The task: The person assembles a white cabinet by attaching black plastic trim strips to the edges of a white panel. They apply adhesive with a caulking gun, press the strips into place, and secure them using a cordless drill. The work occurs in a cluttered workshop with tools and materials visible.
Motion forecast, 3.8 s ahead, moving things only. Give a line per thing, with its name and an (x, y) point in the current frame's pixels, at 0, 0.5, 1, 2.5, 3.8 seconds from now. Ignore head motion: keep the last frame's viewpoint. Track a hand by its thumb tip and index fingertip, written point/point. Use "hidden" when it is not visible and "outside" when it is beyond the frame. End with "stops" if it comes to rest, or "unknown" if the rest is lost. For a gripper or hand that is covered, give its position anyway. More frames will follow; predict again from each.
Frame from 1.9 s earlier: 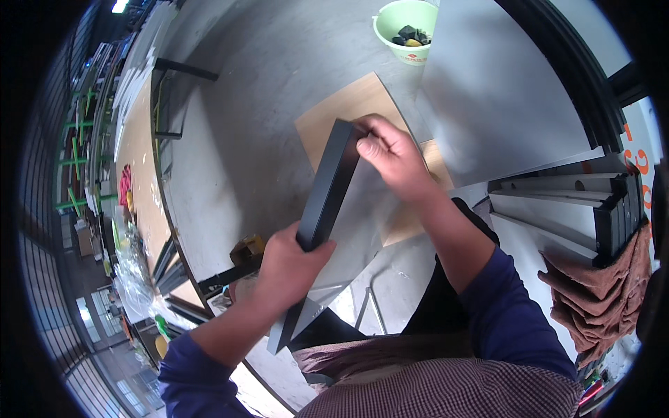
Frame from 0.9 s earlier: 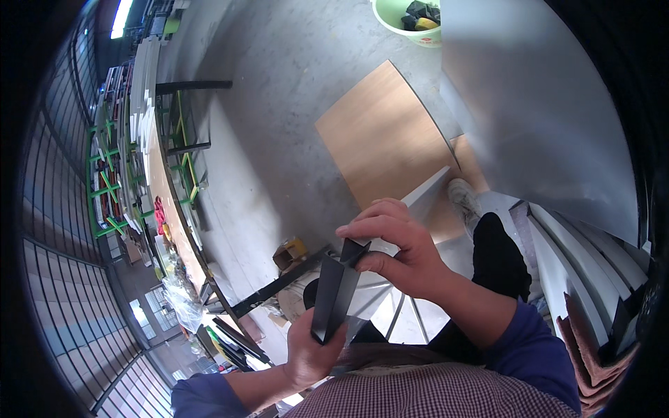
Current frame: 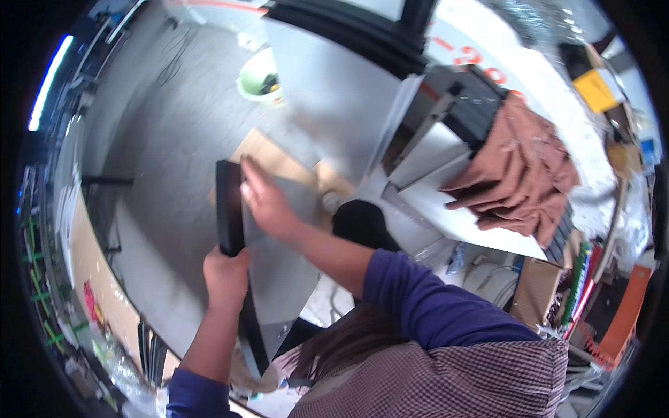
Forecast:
white panel with black edge trim: (267, 256) (274, 249) (271, 252) (265, 285) (265, 285)
small silver screw: hidden hidden hidden (293, 190) (174, 364)
left hand: (245, 251)/(243, 254) (248, 245)/(245, 248) (253, 243)/(247, 248) (273, 178)/(300, 186) (162, 369)/(167, 358)
right hand: (243, 189)/(244, 163) (435, 186)/(436, 167) (529, 16)/(523, 12) (315, 210)/(304, 186) unknown

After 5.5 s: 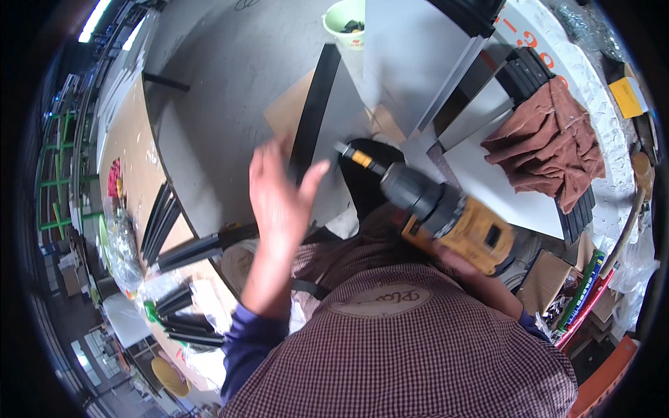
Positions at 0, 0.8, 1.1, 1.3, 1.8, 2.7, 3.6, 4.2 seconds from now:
white panel with black edge trim: (329, 141) (331, 146) (329, 143) (313, 151) (298, 156) (284, 173) stops
yellow and black cordless drill: (452, 219) (470, 224) (433, 224) (426, 216) (392, 175) (365, 195) (363, 210) (355, 223)
small silver screw: (339, 146) (331, 154) (302, 171) (302, 171) (280, 145) (295, 216) (294, 234) (293, 246)
left hand: (320, 166)/(287, 139) (305, 153)/(296, 151) (297, 159)/(288, 158) (284, 165)/(278, 164) (271, 168)/(266, 168) (258, 169)/(241, 170) (276, 195)/(269, 198) (275, 202)/(271, 206)
right hand: (445, 212)/(448, 196) (450, 275)/(443, 252) (421, 238)/(413, 216) (407, 246)/(406, 213) (381, 204)/(379, 174) (381, 212)/(366, 177) (379, 224)/(361, 200) (370, 232)/(358, 214)

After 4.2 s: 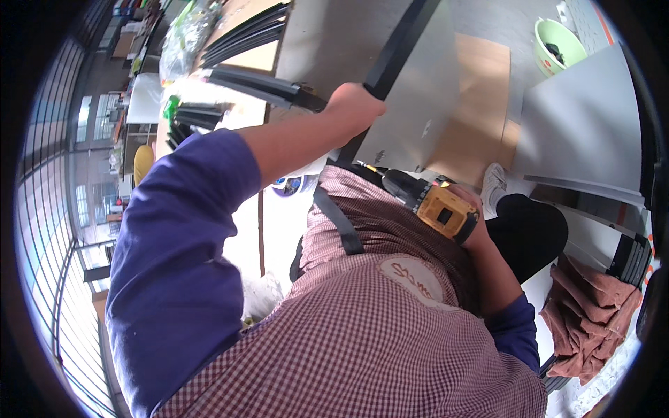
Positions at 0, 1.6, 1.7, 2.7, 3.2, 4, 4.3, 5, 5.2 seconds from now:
yellow and black cordless drill: (435, 205) (494, 181) (491, 183) (439, 218) (439, 217) (436, 219) (437, 228) (442, 225) (443, 225)
small silver screw: (358, 162) (437, 104) (432, 107) (362, 167) (363, 163) (360, 166) (356, 174) hidden hidden
left hand: (381, 110)/(373, 109) (332, 160)/(364, 136) (332, 163)/(363, 135) (379, 111)/(362, 114) (379, 112)/(361, 116) (383, 116)/(367, 119) (385, 120)/(372, 126) (380, 127)/(367, 135) (378, 129)/(365, 137)
right hand: (432, 220)/(438, 195) (480, 197)/(489, 178) (477, 199)/(486, 179) (439, 226)/(441, 201) (437, 221)/(440, 198) (435, 224)/(436, 200) (436, 227)/(435, 207) (440, 222)/(437, 204) (440, 222)/(437, 204)

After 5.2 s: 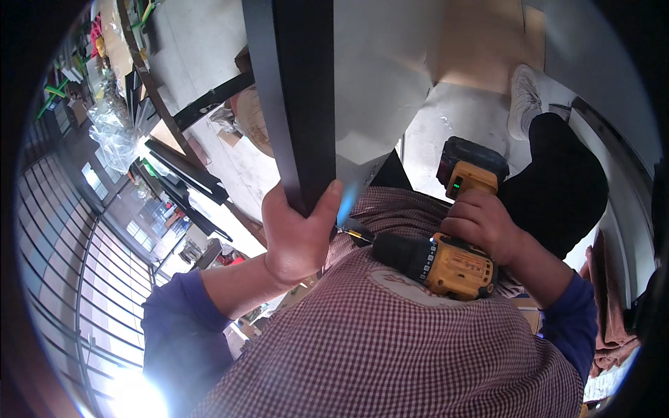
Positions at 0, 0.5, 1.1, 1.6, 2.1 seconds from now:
right hand: (450, 241)/(444, 225) (448, 241)/(443, 224) (449, 239)/(442, 223) (449, 238)/(441, 222) (446, 227)/(439, 213)

